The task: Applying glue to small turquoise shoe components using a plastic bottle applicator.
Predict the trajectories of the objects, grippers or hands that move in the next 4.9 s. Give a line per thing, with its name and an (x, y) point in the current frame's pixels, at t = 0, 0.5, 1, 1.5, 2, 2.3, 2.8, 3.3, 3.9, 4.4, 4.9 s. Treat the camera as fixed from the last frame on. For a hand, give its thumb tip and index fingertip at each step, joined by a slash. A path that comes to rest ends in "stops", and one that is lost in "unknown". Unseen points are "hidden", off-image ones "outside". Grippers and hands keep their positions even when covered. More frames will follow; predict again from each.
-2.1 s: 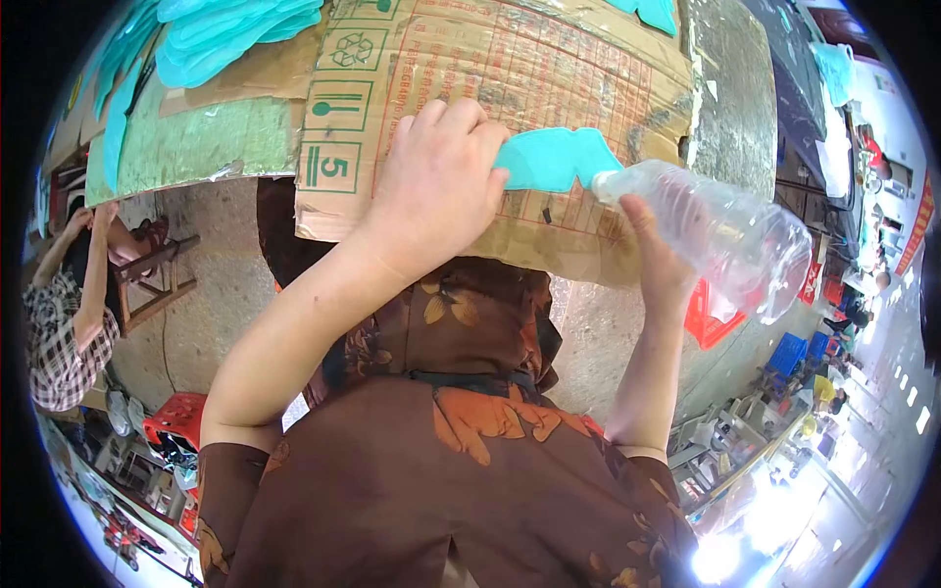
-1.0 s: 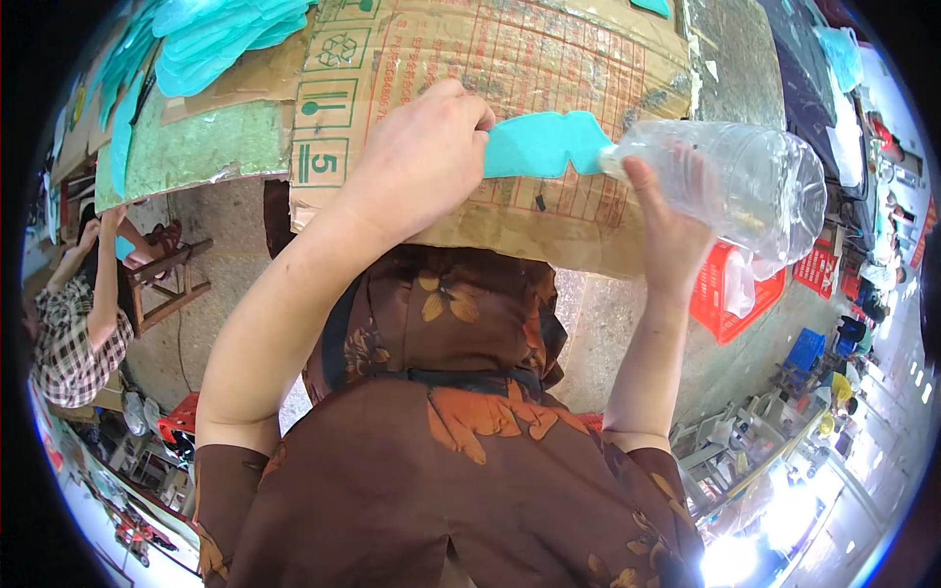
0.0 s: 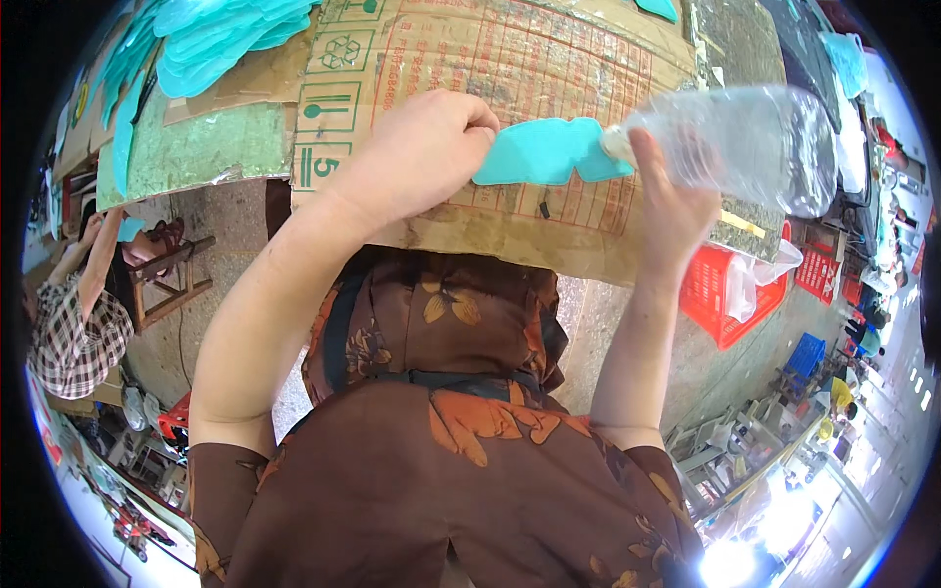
clear plastic glue bottle: (728, 147) (535, 199) (646, 128) (730, 206) (726, 208) (723, 212) (745, 239) (732, 203) (692, 219) (733, 207) (707, 211)
turquoise notched shoe piece: (551, 151) (579, 141) (579, 141) (553, 153) (552, 152) (558, 159) (582, 154) (545, 163) (525, 157) (537, 161) (527, 159)
left hand: (484, 133)/(479, 134) (421, 98)/(429, 91) (457, 150)/(452, 142) (471, 142)/(469, 139) (487, 139)/(479, 129) (512, 128)/(494, 133) (530, 142)/(508, 129) (485, 193)/(492, 182) (419, 183)/(454, 155) (440, 218)/(452, 213) (457, 216)/(470, 213)
right hand: (637, 132)/(670, 127) (479, 172)/(511, 125) (560, 136)/(595, 107) (646, 173)/(678, 165) (637, 174)/(672, 166) (637, 177)/(672, 169) (707, 197)/(724, 187) (633, 175)/(677, 148) (600, 181)/(634, 148) (632, 197)/(664, 168) (631, 181)/(653, 154)

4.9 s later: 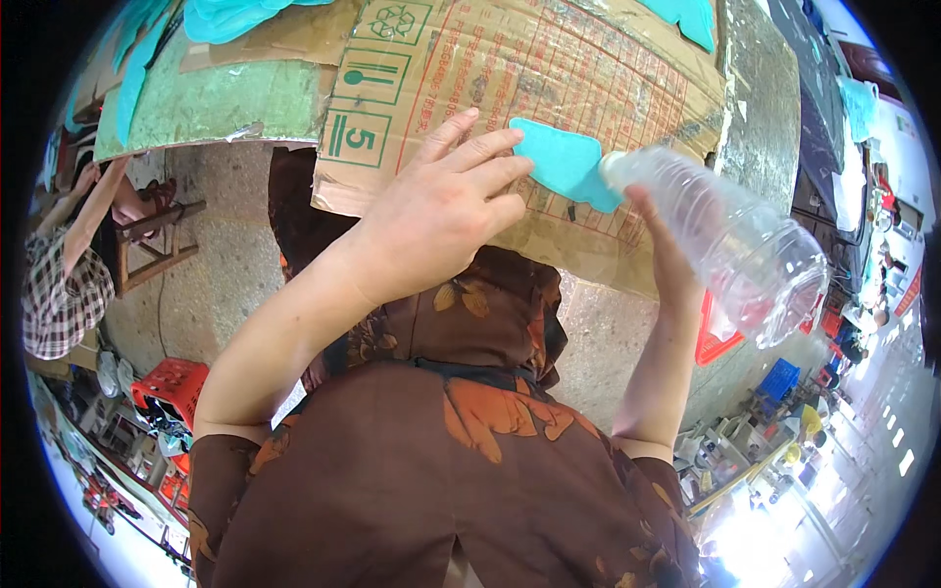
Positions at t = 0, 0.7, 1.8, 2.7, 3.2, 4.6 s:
clear plastic glue bottle: (718, 235) (699, 243) (681, 241) (680, 165) (682, 158) (696, 237)
left hand: (489, 209)/(502, 207) (487, 205)/(498, 202) (457, 219)/(470, 211) (444, 208)/(456, 200) (438, 207)/(449, 197) (456, 219)/(472, 209)
right hand: (650, 197)/(676, 175) (634, 206)/(665, 180) (586, 209)/(617, 164) (576, 161)/(617, 121) (567, 160)/(606, 109) (607, 193)/(642, 170)

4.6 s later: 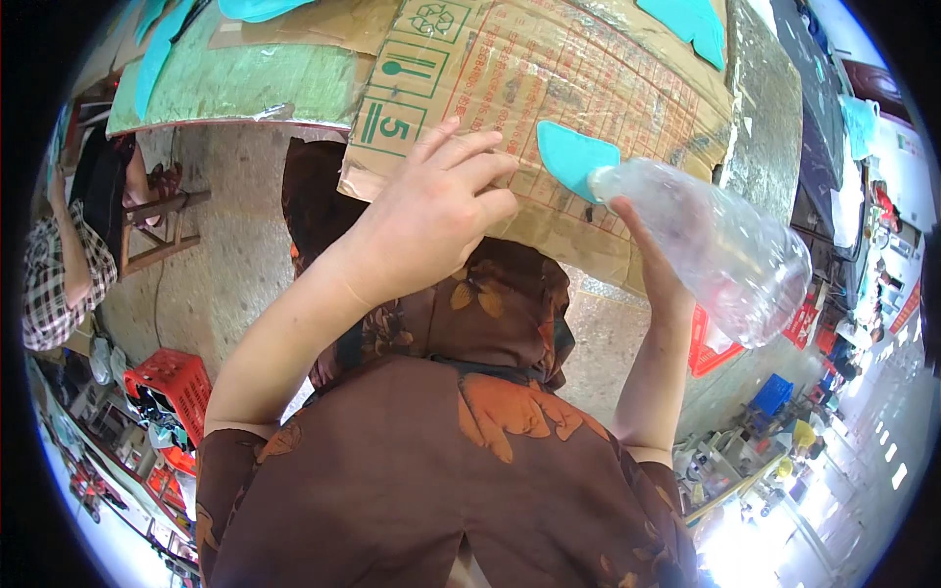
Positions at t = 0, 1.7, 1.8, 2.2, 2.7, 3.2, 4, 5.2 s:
clear plastic glue bottle: (706, 243) (659, 150) (639, 166) (720, 236) (706, 189) (709, 208) (737, 183) (749, 193)
turquoise notched shoe piece: (584, 162) (584, 162) (584, 162) (584, 162) (601, 176) (589, 168) (611, 179) (622, 181)
left hand: (482, 214)/(498, 206) (499, 163)/(501, 156) (503, 163)/(506, 155) (509, 157)/(512, 145) (562, 197)/(569, 181) (546, 188)/(554, 172) (564, 192)/(576, 177) (576, 183)/(576, 178)
right hand: (624, 198)/(657, 179) (589, 158)/(617, 123) (588, 156)/(611, 117) (630, 227)/(655, 200) (628, 179)/(664, 163) (625, 214)/(654, 181) (652, 181)/(680, 161) (671, 189)/(699, 179)

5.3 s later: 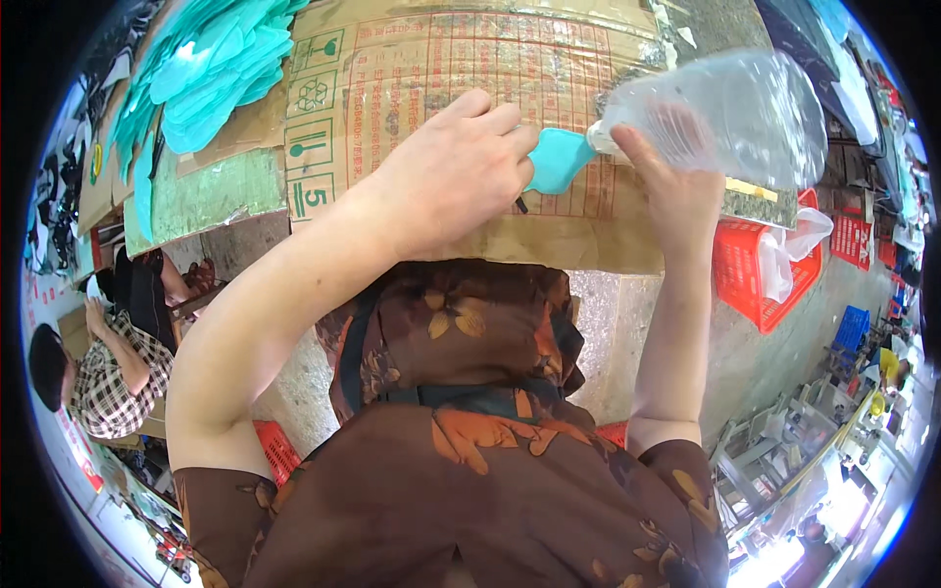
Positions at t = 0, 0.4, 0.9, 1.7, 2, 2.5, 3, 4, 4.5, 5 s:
clear plastic glue bottle: (713, 121) (720, 117) (766, 173) (750, 179) (740, 185) (715, 196) (713, 199) (623, 87) (581, 128) (578, 91)
turquoise notched shoe piece: (547, 159) (547, 158) (508, 61) (172, 43) stops
turquoise notched shoe piece: hidden hidden hidden outside outside outside outside (485, 118) (492, 130) (496, 124)
left hand: (497, 179)/(495, 172) (492, 188)/(484, 187) (457, 62)/(454, 58) (154, 52)/(160, 45) (156, 13)/(166, 3) outside outside (452, 190)/(454, 156) (452, 210)/(456, 172) (456, 203)/(457, 162)
right hand: (611, 141)/(641, 117) (614, 117)/(637, 97) (727, 137)/(739, 128) (696, 147)/(717, 136) (684, 158)/(715, 146) (643, 163)/(676, 143) (641, 166)/(673, 146) (528, 98)/(570, 64) (533, 137)/(539, 92) (528, 105)/(538, 72)

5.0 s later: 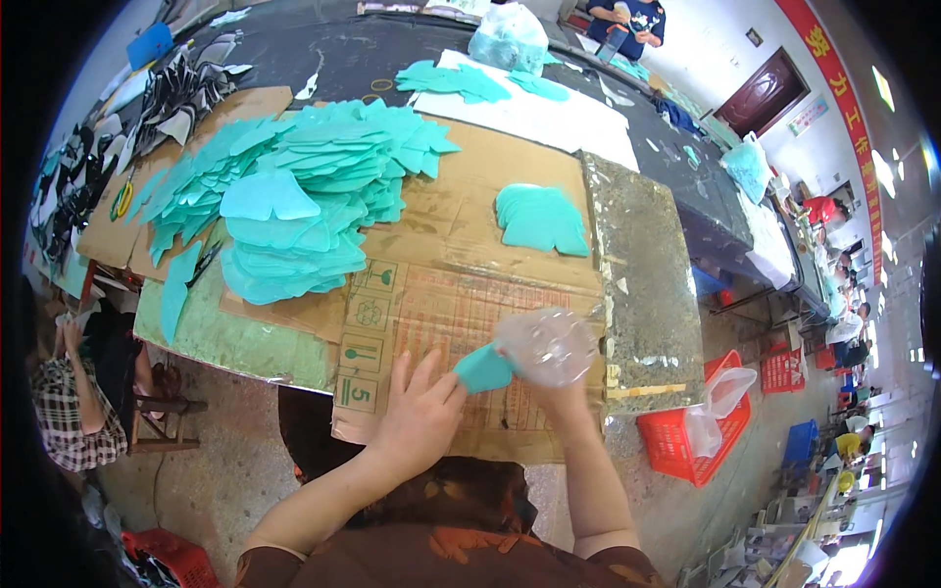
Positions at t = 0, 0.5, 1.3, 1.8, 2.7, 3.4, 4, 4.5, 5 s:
clear plastic glue bottle: (544, 347) (526, 368) (569, 362) (564, 343) (541, 403) (583, 384) (562, 309) (585, 298) (558, 298)
left hand: (457, 416)/(461, 389) (463, 420)/(467, 397) (457, 421)/(464, 393) (455, 439)/(461, 415) (429, 446)/(429, 428) (442, 440)/(442, 421) (423, 418)/(420, 402) (456, 411)/(447, 386) (459, 418)/(446, 388)
right hand: (512, 356)/(521, 332) (496, 374)/(505, 355) (515, 376)/(530, 349) (498, 370)/(515, 344) (474, 405)/(490, 365) (517, 389)/(536, 362) (506, 345)/(522, 322) (526, 333)/(551, 313) (515, 334)/(532, 311)

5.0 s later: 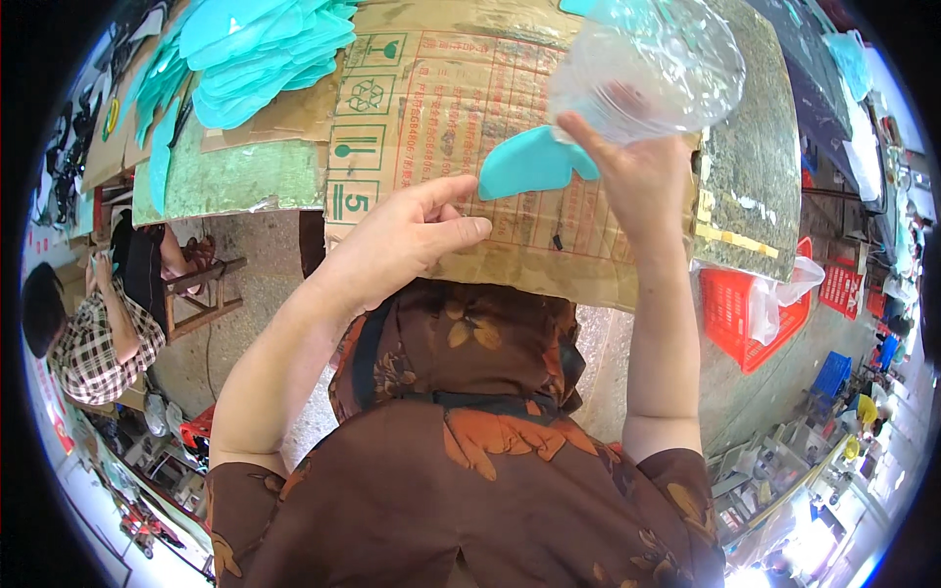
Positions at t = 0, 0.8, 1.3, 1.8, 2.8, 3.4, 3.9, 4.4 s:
clear plastic glue bottle: (647, 71) (712, 118) (647, 80) (780, 219) (676, 135) (670, 165) (686, 123) (696, 164)
turquoise notched shoe piece: (538, 160) (550, 156) (537, 160) (575, 138) (522, 162) (517, 163) (526, 160) (531, 160)
left hand: (492, 230)/(479, 189) (484, 182)/(480, 184) (489, 168)/(482, 174) (513, 140)/(507, 149) (443, 219)/(466, 195) (442, 225)/(470, 193) stops
right hand: (581, 110)/(607, 87) (632, 136)/(668, 127) (580, 116)/(614, 96) (718, 182)/(737, 171) (572, 164)/(596, 118) (594, 144)/(623, 108) (582, 150)/(601, 105) (602, 168)/(626, 128)

